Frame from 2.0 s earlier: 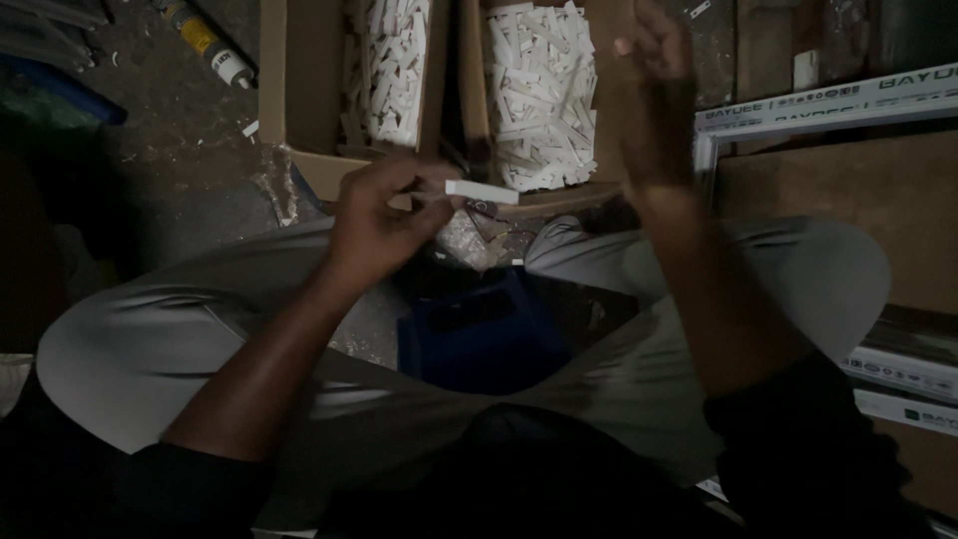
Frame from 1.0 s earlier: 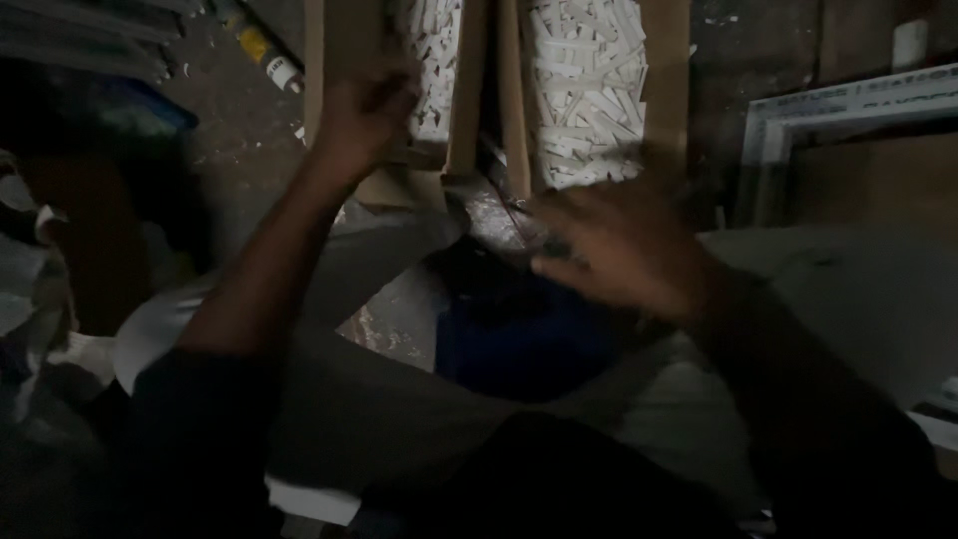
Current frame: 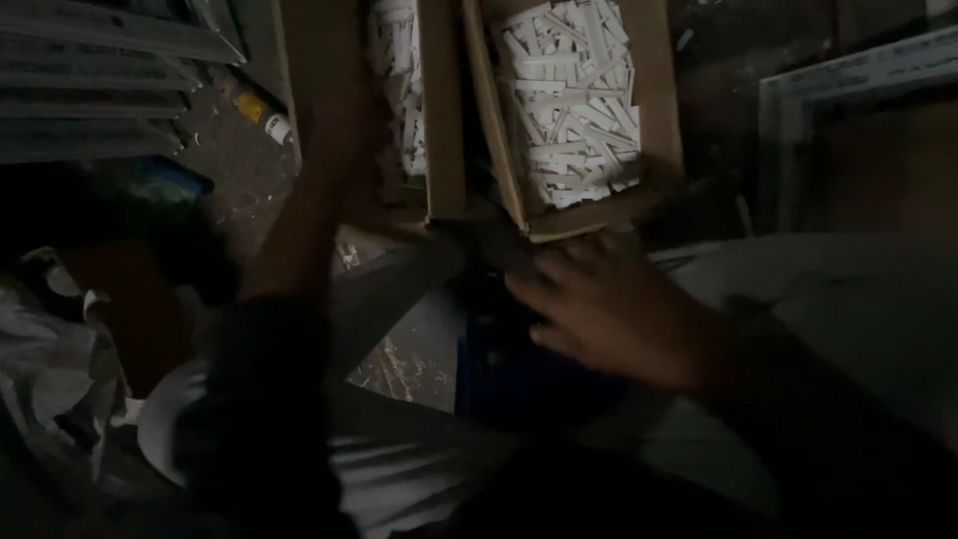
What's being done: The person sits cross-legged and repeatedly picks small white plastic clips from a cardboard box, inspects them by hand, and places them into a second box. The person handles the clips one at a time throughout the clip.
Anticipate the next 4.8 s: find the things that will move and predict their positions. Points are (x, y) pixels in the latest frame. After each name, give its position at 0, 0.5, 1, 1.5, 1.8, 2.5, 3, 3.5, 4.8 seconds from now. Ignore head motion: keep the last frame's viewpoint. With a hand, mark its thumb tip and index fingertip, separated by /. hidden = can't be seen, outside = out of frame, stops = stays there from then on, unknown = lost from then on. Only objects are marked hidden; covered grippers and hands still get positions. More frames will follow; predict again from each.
white plastic clip housing: hidden (485, 187) (504, 158) (512, 160) (517, 160) (502, 164) (509, 166) (510, 169) (504, 186)
left hand: (399, 121)/(393, 89) (462, 231)/(469, 186) (477, 187)/(467, 160) (493, 204)/(487, 179) (500, 208)/(494, 180) (472, 187)/(462, 163) (480, 197)/(466, 178) (498, 213)/(475, 195) (495, 220)/(470, 171)
right hand: (533, 338)/(503, 274) (509, 191)/(508, 141) (540, 151)/(536, 134) (549, 146)/(544, 111) (549, 140)/(546, 105) (540, 155)/(532, 133) (540, 162)/(534, 134) (544, 150)/(531, 130) (531, 168)/(523, 145)

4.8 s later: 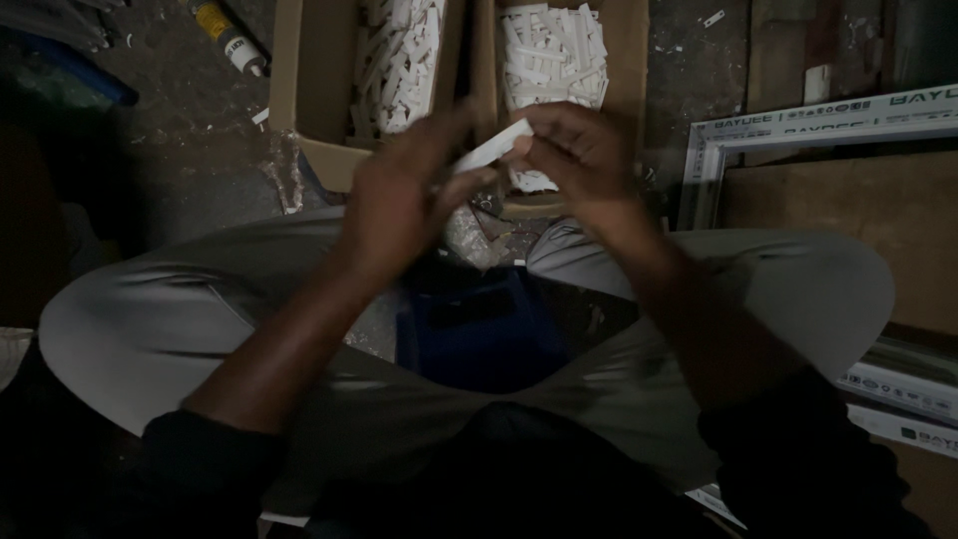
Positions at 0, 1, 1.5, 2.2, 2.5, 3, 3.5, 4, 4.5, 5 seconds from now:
white plastic clip housing: (493, 148) (503, 131) (496, 134) (470, 144) (473, 146) (475, 146) (471, 149) (467, 146) (462, 130) (497, 147)
left hand: (480, 178)/(468, 124) (477, 163)/(470, 142) (462, 149)/(448, 120) (458, 142)/(446, 111) (464, 146)/(452, 119) (466, 143)/(452, 119) (469, 151)/(454, 117) (466, 149)/(449, 109) (447, 132)/(423, 94) (480, 178)/(474, 159)
right hand: (519, 137)/(513, 117) (520, 145)/(534, 97) (529, 133)/(529, 123) (489, 180)/(493, 168) (491, 178)/(494, 167) (494, 175)/(501, 165) (485, 183)/(490, 169) (479, 182)/(485, 168) (501, 158)/(493, 140) (534, 133)/(524, 114)

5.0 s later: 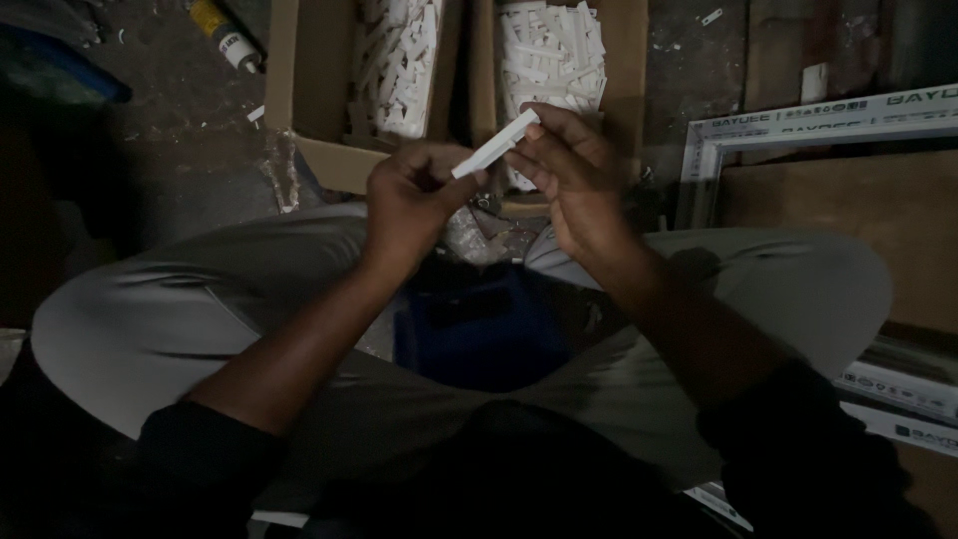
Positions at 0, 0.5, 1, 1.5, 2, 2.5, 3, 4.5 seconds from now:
white plastic clip housing: (495, 145) (499, 152) (496, 166) (496, 166) (499, 158) (500, 158) (504, 153) (526, 141)
left hand: (479, 176)/(473, 158) (482, 187)/(478, 171) (487, 204)/(469, 188) (490, 207)/(478, 182) (489, 205)/(486, 167) (489, 204)/(486, 165) (492, 195)/(489, 164) (417, 113)/(425, 107)
right hand: (533, 131)/(523, 112) (518, 138)/(508, 120) (513, 151)/(506, 131) (510, 154)/(505, 126) (499, 159)/(509, 114) (501, 159)/(512, 119) (507, 153)/(521, 118) (532, 103)/(519, 104)

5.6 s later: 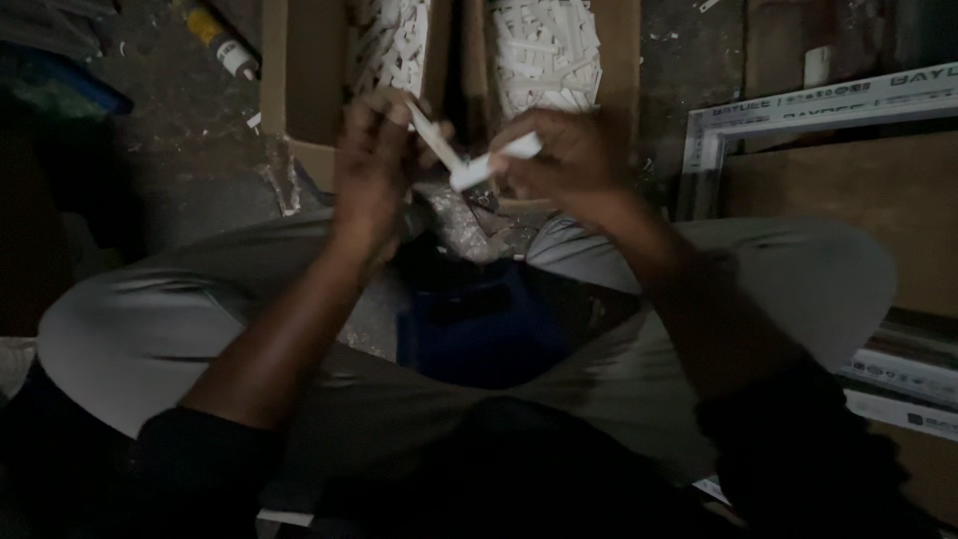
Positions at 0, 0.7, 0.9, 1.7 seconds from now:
white plastic clip housing: (495, 162) (493, 209) (491, 224) hidden
thin white plastic strip with peg: (434, 138) (424, 169) (330, 97) hidden
left hand: (406, 112)/(415, 108) (384, 106)/(413, 106) (269, 63)/(304, 57) (361, 87)/(362, 70)
right hand: (495, 156)/(490, 147) (475, 201)/(467, 205) (469, 212)/(464, 214) (533, 152)/(573, 149)

